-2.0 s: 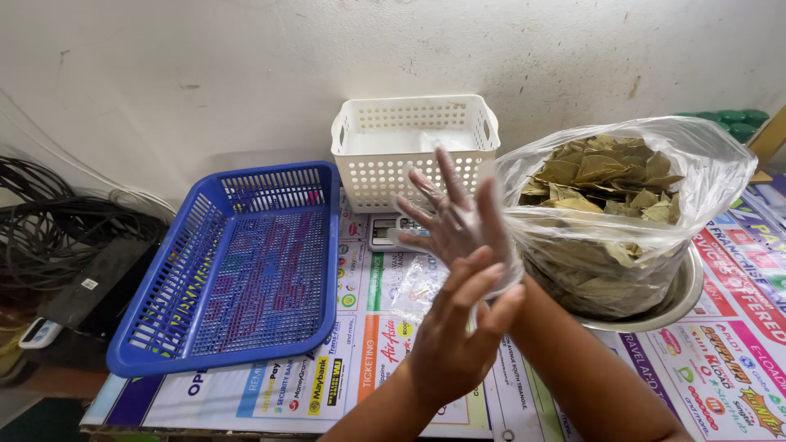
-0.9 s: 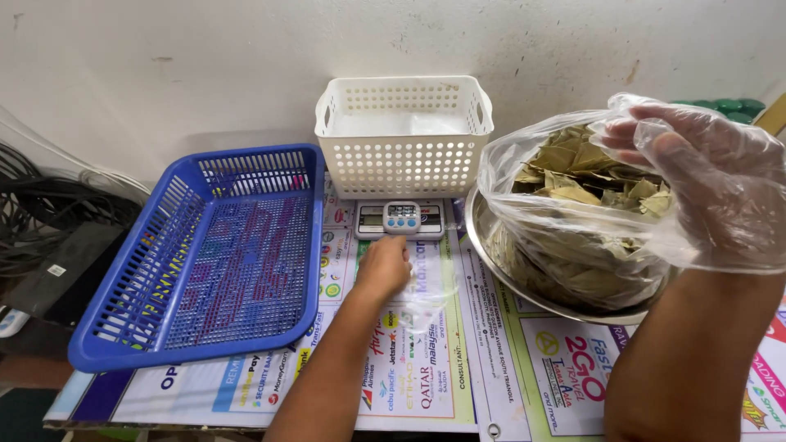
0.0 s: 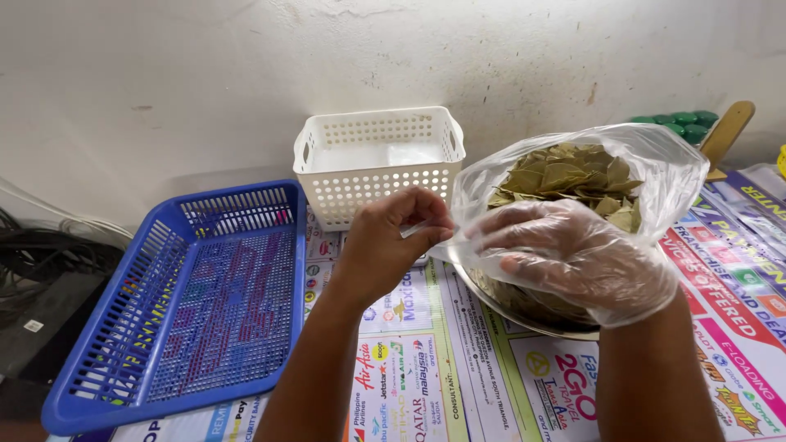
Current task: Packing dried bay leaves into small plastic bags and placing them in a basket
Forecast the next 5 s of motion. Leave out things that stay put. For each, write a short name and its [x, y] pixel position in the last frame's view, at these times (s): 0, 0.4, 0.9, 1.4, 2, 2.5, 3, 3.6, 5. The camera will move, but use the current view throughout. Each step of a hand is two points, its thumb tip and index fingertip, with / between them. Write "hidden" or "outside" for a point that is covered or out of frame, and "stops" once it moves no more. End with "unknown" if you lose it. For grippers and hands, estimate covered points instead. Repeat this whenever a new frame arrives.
small clear plastic bag: [473, 243] [425, 199] [424, 205] [439, 216] [437, 223] [440, 216] [453, 239] [420, 242] [453, 259]
left hand: [452, 235]/[447, 221] [451, 212]/[421, 231] [454, 235]/[423, 217] [453, 258]/[432, 157] [450, 275]/[430, 156] [446, 260]/[443, 167] [456, 287]/[463, 192] [444, 272]/[398, 213] [473, 292]/[426, 228]
right hand: [502, 267]/[471, 255] [461, 278]/[442, 214] [451, 231]/[443, 211] [470, 233]/[471, 224] [458, 246]/[481, 244] [448, 244]/[467, 230] [484, 234]/[456, 232] [553, 218]/[549, 188] [587, 141]/[597, 127]

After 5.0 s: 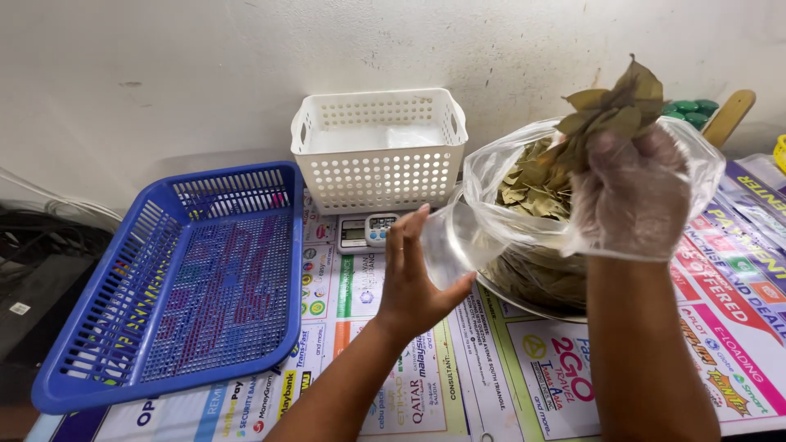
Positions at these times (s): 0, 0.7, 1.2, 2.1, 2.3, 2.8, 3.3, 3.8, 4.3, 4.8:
small clear plastic bag: [454, 242] [456, 245] [446, 238] [425, 230] [425, 230] [443, 241] [433, 229] [424, 226] [431, 227] [435, 234]
bunch of dried bay leaves: [610, 113] [466, 184] [451, 191] [458, 180] [457, 198] [452, 231] [429, 232] [420, 230] [428, 237] [435, 245]
left hand: [473, 276]/[428, 210] [470, 276]/[424, 204] [461, 272]/[418, 203] [449, 261]/[399, 196] [449, 262]/[400, 196] [446, 265]/[428, 204] [443, 260]/[405, 199] [433, 253]/[376, 189] [445, 253]/[393, 205] [452, 258]/[390, 200]
right hand: [597, 121]/[607, 106] [451, 200]/[463, 181] [443, 204]/[463, 192] [456, 187]/[468, 187] [460, 199]/[473, 202] [466, 234]/[476, 239] [463, 201]/[461, 198] [465, 215]/[470, 219] [540, 223]/[545, 174] [554, 199]/[553, 199]

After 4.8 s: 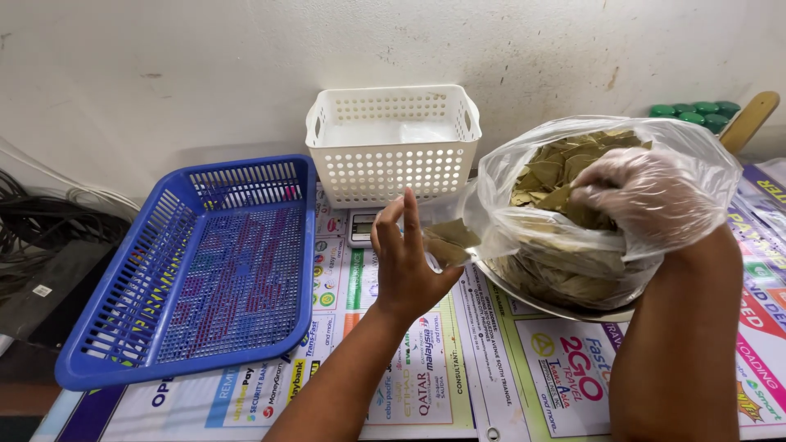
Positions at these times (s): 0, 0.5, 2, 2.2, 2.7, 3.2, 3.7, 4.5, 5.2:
small clear plastic bag: [450, 231] [450, 229] [469, 225] [478, 229] [471, 227] [468, 220] [449, 230] [450, 228] [460, 244]
bunch of dried bay leaves: [450, 242] [449, 243] [471, 242] [479, 253] hidden hidden hidden hidden hidden
small bunch of dried bay leaves: [570, 200] [607, 125] [494, 199] [487, 214] [468, 212] [462, 205] [435, 222] hidden hidden
small bunch of dried bay leaves: hidden hidden hidden hidden hidden hidden [580, 144] [470, 187] [477, 245]
left hand: [465, 255]/[406, 195] [470, 255]/[416, 201] [446, 239]/[454, 218] [459, 247]/[468, 223] [456, 249]/[462, 225] [447, 241]/[462, 217] [427, 251]/[439, 227] [432, 246]/[440, 225] [439, 251]/[450, 229]
right hand: [572, 199]/[570, 199] [621, 129]/[632, 117] [515, 184]/[514, 174] [497, 183]/[504, 167] [576, 148]/[582, 120] [559, 185]/[549, 162] [593, 146]/[595, 130] [474, 184]/[476, 189] [471, 225]/[463, 227]

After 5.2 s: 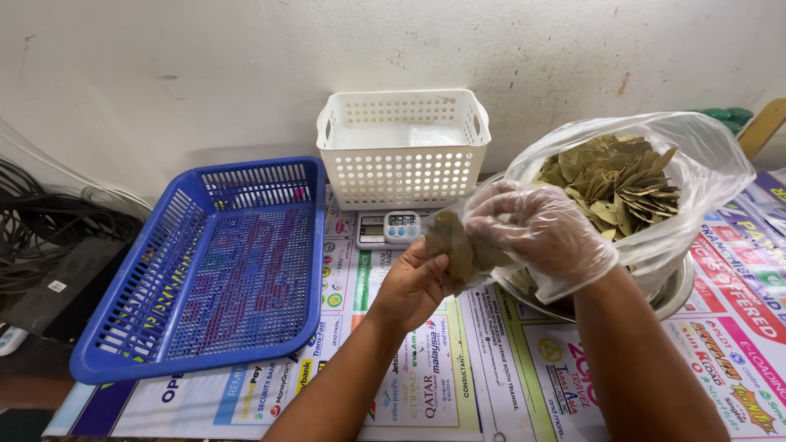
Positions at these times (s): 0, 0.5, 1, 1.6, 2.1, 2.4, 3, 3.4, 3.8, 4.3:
small clear plastic bag: [467, 246] [452, 243] [450, 234] [284, 257] [124, 320] [135, 313] [132, 314] [133, 325] [140, 320] [140, 320]
small bunch of dried bay leaves: [484, 248] [465, 252] [466, 235] hidden hidden hidden hidden hidden hidden hidden
left hand: [446, 253]/[457, 231] [445, 261]/[449, 232] [427, 245]/[389, 201] [275, 267]/[283, 237] [115, 309]/[127, 315] [120, 308]/[125, 312] [108, 309]/[120, 311] [127, 287]/[84, 275] [346, 130]/[346, 136] [385, 141]/[379, 134]
right hand: [478, 228]/[470, 230] [482, 238]/[480, 242] [495, 232]/[495, 221] [479, 263]/[459, 224] [493, 260]/[469, 219] [492, 264]/[475, 228] [506, 267]/[486, 225] [513, 266]/[496, 228] [580, 230]/[568, 201] [665, 164]/[663, 156]

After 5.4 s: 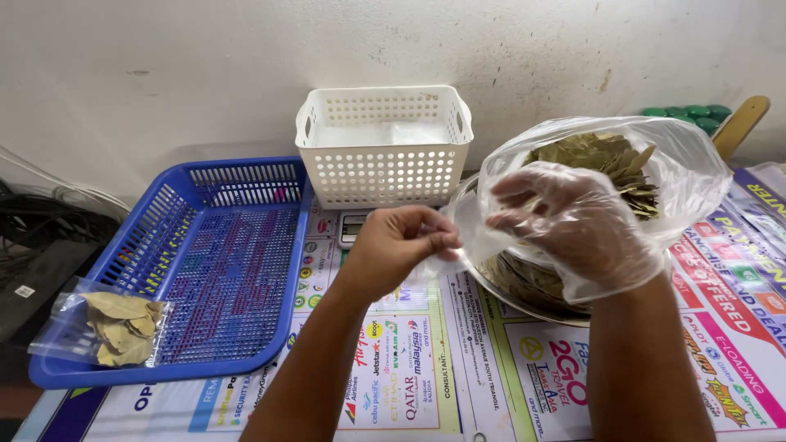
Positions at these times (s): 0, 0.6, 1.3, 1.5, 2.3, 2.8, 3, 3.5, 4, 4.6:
small clear plastic bag: [467, 233] [443, 231] [428, 231] [430, 229] [435, 233] [433, 228] [426, 228] [422, 230] [421, 236] [437, 236]
left hand: [455, 242]/[454, 239] [435, 272]/[438, 225] [414, 248]/[422, 232] [417, 250]/[429, 236] [423, 253]/[427, 245] [383, 237]/[428, 232] [371, 233]/[427, 226] [398, 255]/[384, 197] [380, 246]/[394, 210] [389, 247]/[396, 216]
right hand: [490, 222]/[492, 196] [482, 204]/[478, 201] [472, 221]/[473, 216] [465, 220]/[461, 207] [481, 196]/[482, 191] [465, 213]/[471, 184] [458, 230]/[454, 226] [459, 221]/[435, 196] [449, 228]/[413, 213] [603, 152]/[599, 153]

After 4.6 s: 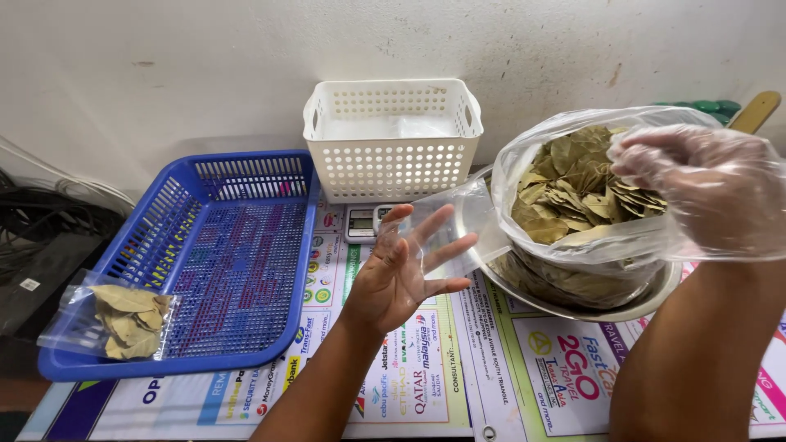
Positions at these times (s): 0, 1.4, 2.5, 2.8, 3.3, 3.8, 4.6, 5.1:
small clear plastic bag: [452, 231] [448, 230] [441, 234] [440, 233] [436, 228] [420, 222] [426, 223] [425, 227]
bunch of dried bay leaves: hidden [632, 174] [517, 185] [514, 183] [509, 190] [505, 198] [501, 187] [495, 190]
left hand: [404, 242]/[410, 211] [411, 251]/[407, 206] [408, 255]/[406, 205] [404, 254]/[402, 203] [400, 250]/[396, 201] [397, 246]/[382, 198] [412, 246]/[396, 203] [413, 240]/[399, 214]
right hand: [624, 147]/[619, 148] [638, 176]/[630, 140] [534, 179]/[543, 152] [532, 179]/[547, 149] [527, 188]/[539, 161] [524, 199]/[537, 169] [516, 187]/[530, 153] [513, 187]/[527, 154]

